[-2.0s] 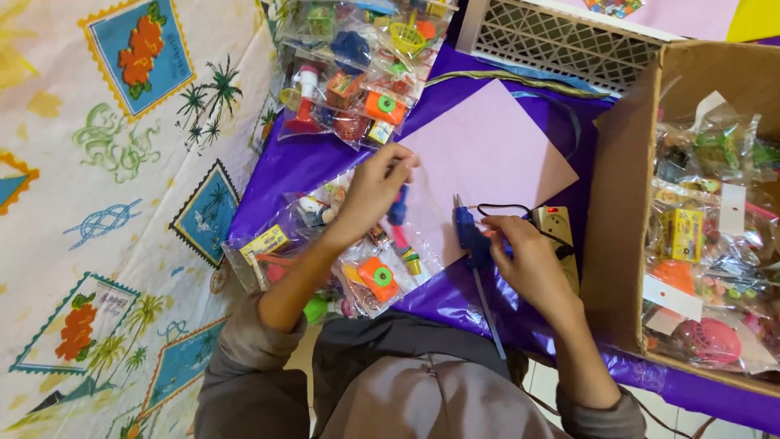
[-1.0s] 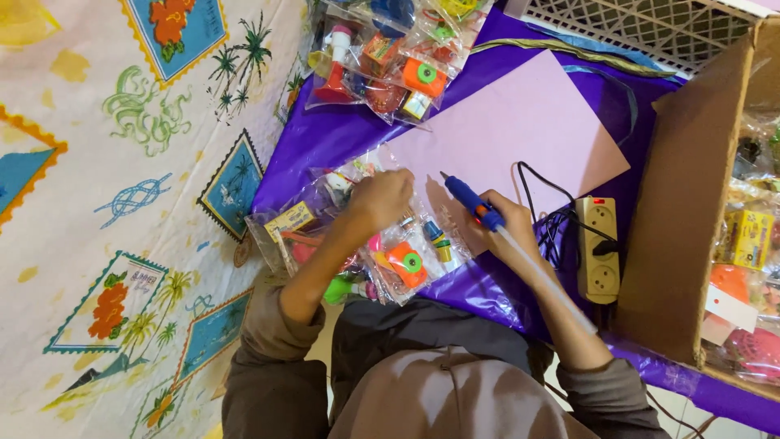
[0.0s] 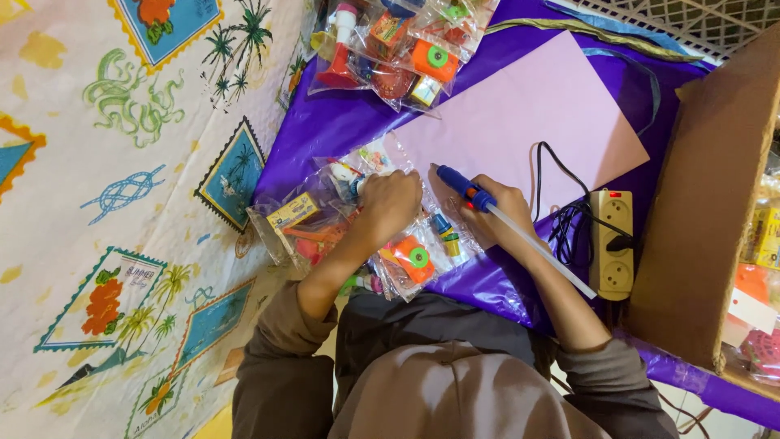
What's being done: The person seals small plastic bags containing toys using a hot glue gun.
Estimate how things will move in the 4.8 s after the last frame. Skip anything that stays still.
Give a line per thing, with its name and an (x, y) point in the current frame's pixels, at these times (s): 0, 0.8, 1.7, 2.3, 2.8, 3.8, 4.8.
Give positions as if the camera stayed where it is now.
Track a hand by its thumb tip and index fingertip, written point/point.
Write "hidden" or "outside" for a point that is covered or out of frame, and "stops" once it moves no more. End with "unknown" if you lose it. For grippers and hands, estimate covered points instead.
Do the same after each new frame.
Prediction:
blue hot glue gun: (464, 188) (462, 188) (463, 193) (464, 193) (464, 192) (480, 176) (464, 178)
clear bag with blue and pink toy: (397, 217) (396, 217) (396, 218) (396, 217) (397, 219) (417, 213) (426, 209)
left hand: (412, 191)/(411, 187) (414, 187)/(413, 184) (413, 193)/(411, 191) (412, 194)/(411, 191) (413, 190)/(412, 191) (425, 169)/(425, 160) (435, 177)/(428, 178)

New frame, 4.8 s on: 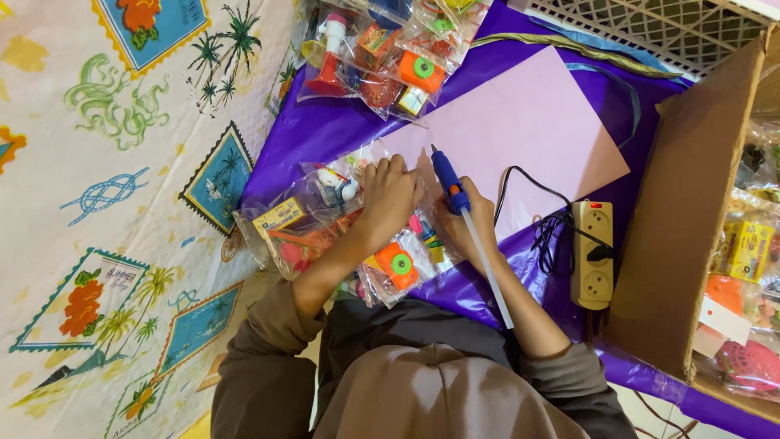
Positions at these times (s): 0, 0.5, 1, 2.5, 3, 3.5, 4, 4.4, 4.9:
blue hot glue gun: (450, 182) (465, 184) (459, 188) (466, 189) (491, 196) (490, 207) (470, 213) (455, 203) (449, 201)
clear bag with blue and pink toy: (413, 212) (416, 213) (415, 214) (409, 210) (409, 210) (409, 209) (405, 162) stops
left hand: (422, 180)/(415, 181) (425, 186)/(415, 174) (423, 187)/(415, 172) (436, 227)/(422, 199) (439, 221)/(423, 197) (433, 206)/(425, 196) (418, 165)/(416, 181) (416, 161)/(418, 176) (414, 160)/(415, 176)
right hand: (437, 207)/(444, 195) (449, 203)/(457, 197) (448, 203)/(455, 199) (452, 205)/(455, 200) (476, 203)/(473, 206) (477, 215)/(477, 214) (459, 228)/(470, 227) (441, 217)/(455, 218) (441, 218)/(449, 213)

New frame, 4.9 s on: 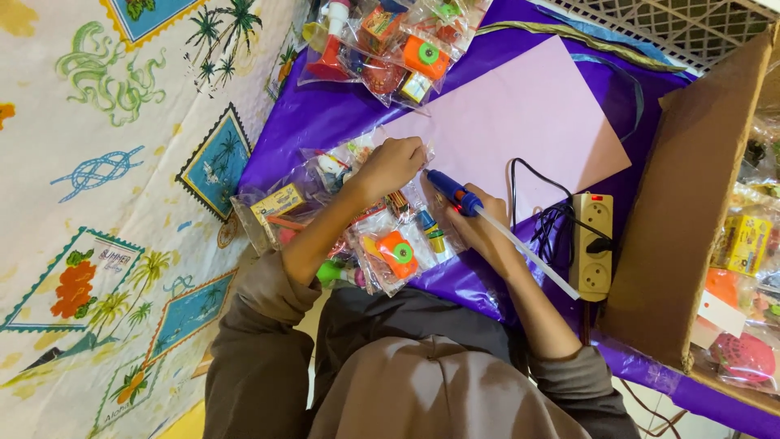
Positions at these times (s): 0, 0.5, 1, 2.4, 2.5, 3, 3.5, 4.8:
blue hot glue gun: (455, 193) (454, 195) (454, 198) (493, 179) (497, 181) (499, 197) (491, 202) (492, 207)
clear bag with blue and pink toy: (405, 154) (404, 155) (402, 157) (410, 175) (408, 180) (409, 195) (406, 195) (412, 192)
left hand: (420, 150)/(420, 167) (421, 152)/(420, 170) (422, 154)/(418, 171) (426, 165)/(421, 176) (429, 173)/(423, 180) (431, 183)/(424, 178) (419, 190)/(424, 179) (442, 193)/(428, 183)
right hand: (446, 210)/(454, 205) (439, 212)/(457, 209) (439, 214)/(457, 214) (485, 203)/(504, 224) (492, 206)/(510, 226) (486, 224)/(501, 234) (487, 224)/(499, 238) (478, 218)/(494, 218)

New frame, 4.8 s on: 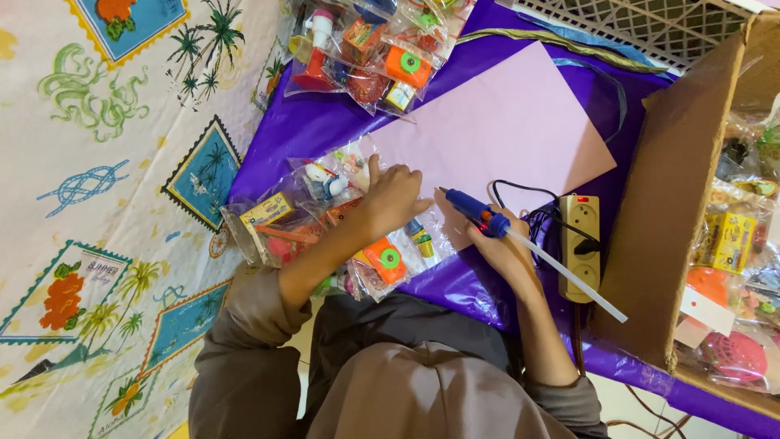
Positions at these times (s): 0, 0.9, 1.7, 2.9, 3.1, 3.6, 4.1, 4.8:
blue hot glue gun: (477, 212) (469, 219) (447, 210) (449, 211) (449, 211) (444, 198) (483, 204) (485, 214)
left hand: (427, 200)/(412, 190) (416, 188)/(410, 192) (411, 174)/(405, 180) (410, 176)/(406, 181) (408, 178)/(406, 181) (406, 182)/(405, 185) (419, 197)/(413, 190) (432, 221)/(418, 196)
right hand: (463, 224)/(479, 223) (459, 231)/(472, 229) (435, 223)/(451, 218) (438, 226)/(453, 226) (436, 227)/(455, 228) (434, 217)/(453, 211) (472, 224)/(485, 218) (469, 232)/(488, 211)

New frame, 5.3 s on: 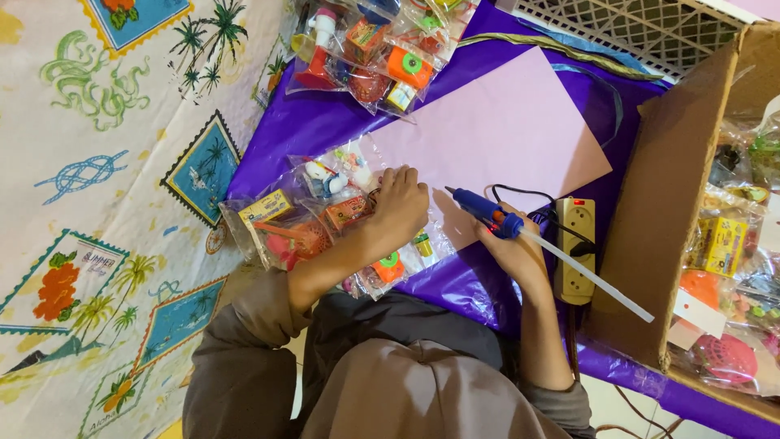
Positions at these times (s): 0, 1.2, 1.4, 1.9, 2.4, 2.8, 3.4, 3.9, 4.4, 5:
blue hot glue gun: (487, 212) (454, 213) (453, 212) (454, 214) (456, 217) (453, 217) (449, 181) (485, 193) (492, 202) (495, 212)
left hand: (423, 208)/(419, 192) (417, 181)/(411, 177) (417, 181)/(410, 176) (417, 180)/(412, 176) (419, 181)/(414, 178) (418, 187)/(415, 184) (417, 191)/(416, 191) (425, 216)/(414, 191) (429, 216)/(419, 197) (431, 213)/(426, 198)
right hand: (471, 226)/(485, 225) (445, 225)/(456, 224) (442, 224)/(458, 223) (443, 226)/(462, 224) (444, 230)/(465, 230) (446, 234)/(464, 226) (448, 207)/(466, 192) (465, 210)/(483, 196) (474, 220)/(491, 204) (479, 228)/(495, 221)

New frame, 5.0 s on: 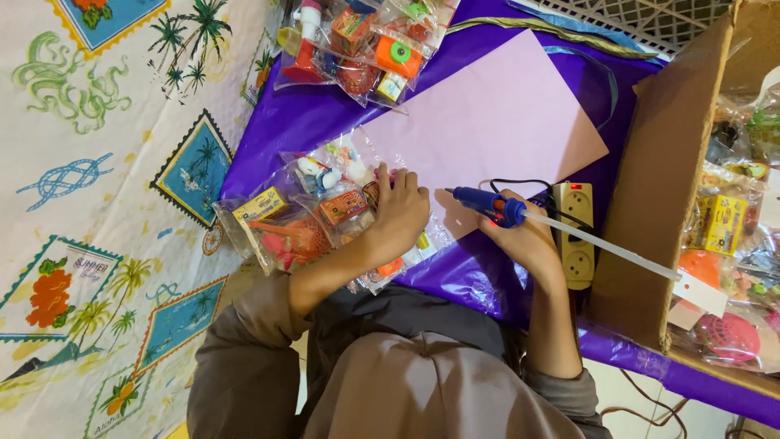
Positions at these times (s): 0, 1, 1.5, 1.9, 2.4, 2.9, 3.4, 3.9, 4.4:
blue hot glue gun: (489, 205) (467, 220) (454, 216) (451, 217) (453, 217) (455, 219) (451, 210) (480, 207) (488, 209)
left hand: (425, 208)/(419, 194) (414, 187)/(411, 193) (412, 186)/(411, 189) (413, 188)/(410, 189) (412, 188)/(410, 189) (413, 187)/(410, 188) (412, 189)/(410, 190) (415, 200)/(418, 193) (417, 204)/(417, 194)
right hand: (473, 221)/(488, 214) (454, 232)/(467, 227) (441, 232)/(454, 222) (435, 231)/(455, 225) (439, 229)/(460, 228) (443, 230)/(465, 230) (443, 229)/(461, 226) (469, 224)/(485, 218) (471, 226)/(488, 218)

